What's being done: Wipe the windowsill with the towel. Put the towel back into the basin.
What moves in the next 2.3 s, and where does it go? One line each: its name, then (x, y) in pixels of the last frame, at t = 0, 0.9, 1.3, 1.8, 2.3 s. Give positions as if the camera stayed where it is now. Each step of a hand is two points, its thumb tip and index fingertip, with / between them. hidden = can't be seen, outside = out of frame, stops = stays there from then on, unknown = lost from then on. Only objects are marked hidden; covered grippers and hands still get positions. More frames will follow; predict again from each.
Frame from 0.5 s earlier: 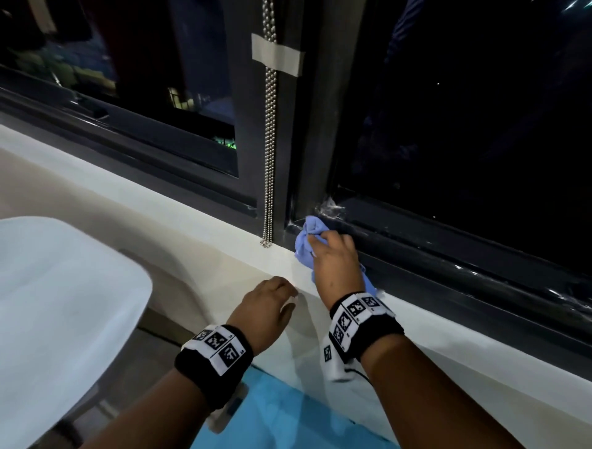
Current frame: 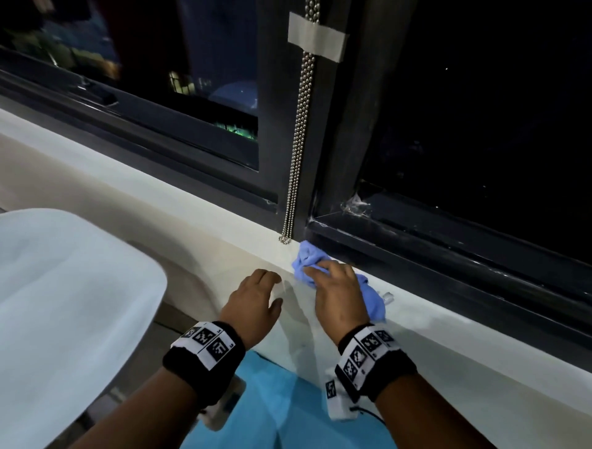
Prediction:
blue towel: (335, 276) (333, 333) (265, 343) (78, 326) (15, 315)
left hand: (280, 301)/(278, 285) (312, 304)/(309, 289) (251, 319)/(246, 316) (32, 299)/(42, 296) outside
right hand: (320, 292)/(304, 274) (337, 314)/(337, 300) (268, 325)/(274, 305) (80, 318)/(93, 296) (56, 300)/(36, 299)

